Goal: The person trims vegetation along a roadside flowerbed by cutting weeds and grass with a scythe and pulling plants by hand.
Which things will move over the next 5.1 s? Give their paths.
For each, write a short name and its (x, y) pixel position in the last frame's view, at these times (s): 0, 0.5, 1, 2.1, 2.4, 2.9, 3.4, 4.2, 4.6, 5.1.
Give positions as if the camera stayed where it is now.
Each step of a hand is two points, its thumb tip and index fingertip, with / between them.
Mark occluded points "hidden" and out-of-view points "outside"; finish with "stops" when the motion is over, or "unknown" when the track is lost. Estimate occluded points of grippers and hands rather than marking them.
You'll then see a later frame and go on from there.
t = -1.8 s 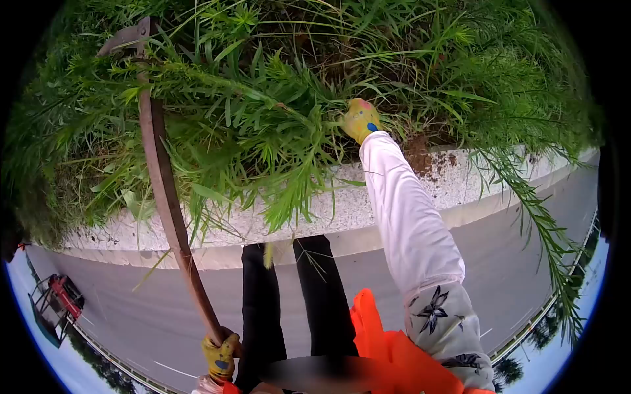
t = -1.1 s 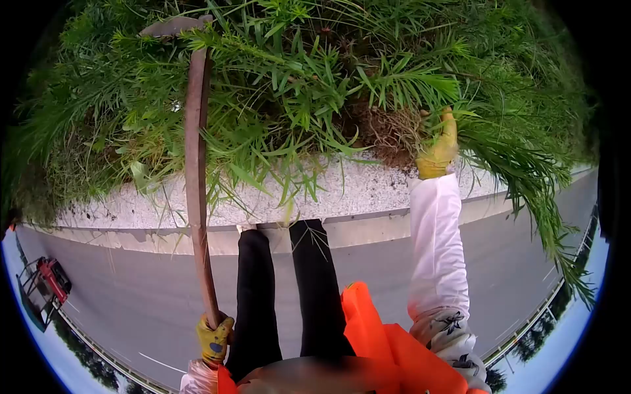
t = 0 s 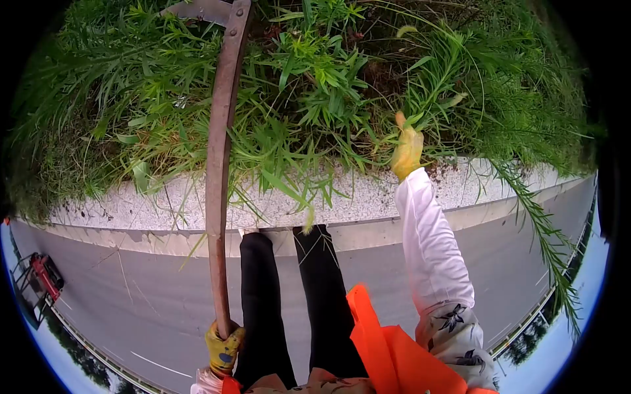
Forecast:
long wooden-handled scythe: (218, 158) (220, 158) (219, 162) (48, 230) (128, 257) (188, 251) (182, 245) (173, 239) (171, 237) (170, 234)
tall narrow-leaved weed: (323, 79) (340, 71) (401, 120) hidden hidden hidden hidden hidden hidden hidden
small narrow-leaved weed: hidden hidden hidden (282, 130) (324, 124) (362, 110) hidden hidden hidden hidden
bunch of leafy weed stalks: hidden hidden hidden hidden hidden hidden (342, 130) (364, 107) (440, 28) hidden
left hand: (240, 328)/(236, 330) (240, 328)/(235, 329) (234, 334)/(230, 335) (184, 361)/(186, 359) (209, 346)/(213, 348) (242, 337)/(244, 341) (234, 324)/(235, 326) (221, 313)/(223, 316) stops
right hand: (400, 112)/(400, 116) (329, 122)/(324, 110) (367, 158)/(368, 143) (316, 228)/(336, 207) (312, 154)/(322, 135) (299, 120)/(299, 108) (314, 142)/(317, 132) (341, 113)/(329, 115) (414, 25)/(401, 22) (328, 81)/(336, 87)

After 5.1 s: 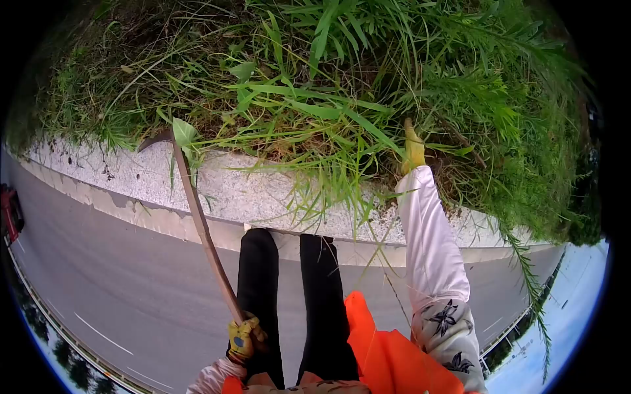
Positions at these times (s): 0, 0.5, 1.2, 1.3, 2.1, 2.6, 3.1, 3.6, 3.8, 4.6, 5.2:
long wooden-handled scythe: (199, 219) (200, 222) (204, 227) (203, 227) (202, 227) (193, 220) (128, 295) hidden hidden hidden hidden
clump of long grass: (404, 79) (404, 79) (361, 99) (327, 95) (444, 167) (447, 179) hidden (58, 66) stops
right hand: (408, 121)/(405, 126) (394, 108)/(391, 107) (334, 126)/(336, 119) (311, 120)/(316, 112) (476, 149)/(466, 140) (491, 167)/(480, 173) unknown

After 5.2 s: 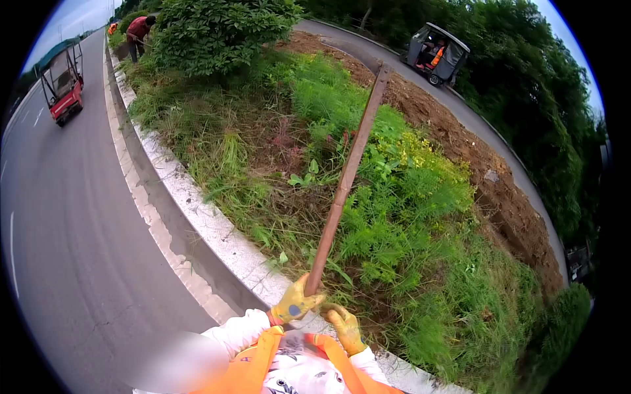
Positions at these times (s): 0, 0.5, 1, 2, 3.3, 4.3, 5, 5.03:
long wooden-handled scythe: (348, 175) (389, 256) (397, 283) (319, 340) (256, 247) (319, 299) (336, 299) (338, 304)
left hand: (324, 299)/(321, 286) (344, 339)/(350, 327) (329, 343)/(333, 340) (268, 364)/(269, 360) (226, 263)/(225, 262) (258, 309)/(260, 306) (290, 322)/(292, 319) (292, 323)/(295, 320)
right hand: (332, 317)/(326, 308) (346, 305)/(342, 305) (352, 310)/(347, 310) (288, 343)/(284, 346) (237, 249)/(233, 250) (279, 295)/(276, 297) (308, 302)/(305, 305) (311, 304)/(308, 307)

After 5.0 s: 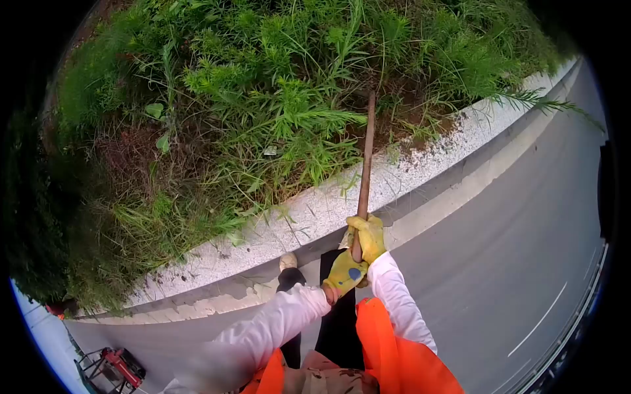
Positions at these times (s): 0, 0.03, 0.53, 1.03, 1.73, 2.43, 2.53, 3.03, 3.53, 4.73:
long wooden-handled scythe: (368, 163) (378, 164) (252, 213) (346, 171) (371, 154) (362, 126) (259, 174) (347, 120) (272, 135) (210, 203)
left hand: (371, 264)/(367, 251) (375, 263)/(372, 249) (257, 305)/(254, 306) (287, 235)/(290, 232) (312, 236)/(306, 221) (315, 191)/(309, 183) (280, 241)/(275, 242) (320, 198)/(312, 195) (308, 192)/(304, 192) (246, 257)/(246, 264)
right hand: (352, 218)/(354, 223) (358, 215)/(360, 221) (235, 272)/(239, 273) (304, 192)/(303, 199) (325, 175)/(325, 186) (324, 152)/(325, 163) (254, 208)/(262, 211) (317, 155)/(319, 163) (275, 164)/(280, 170) (216, 235)/(223, 238)

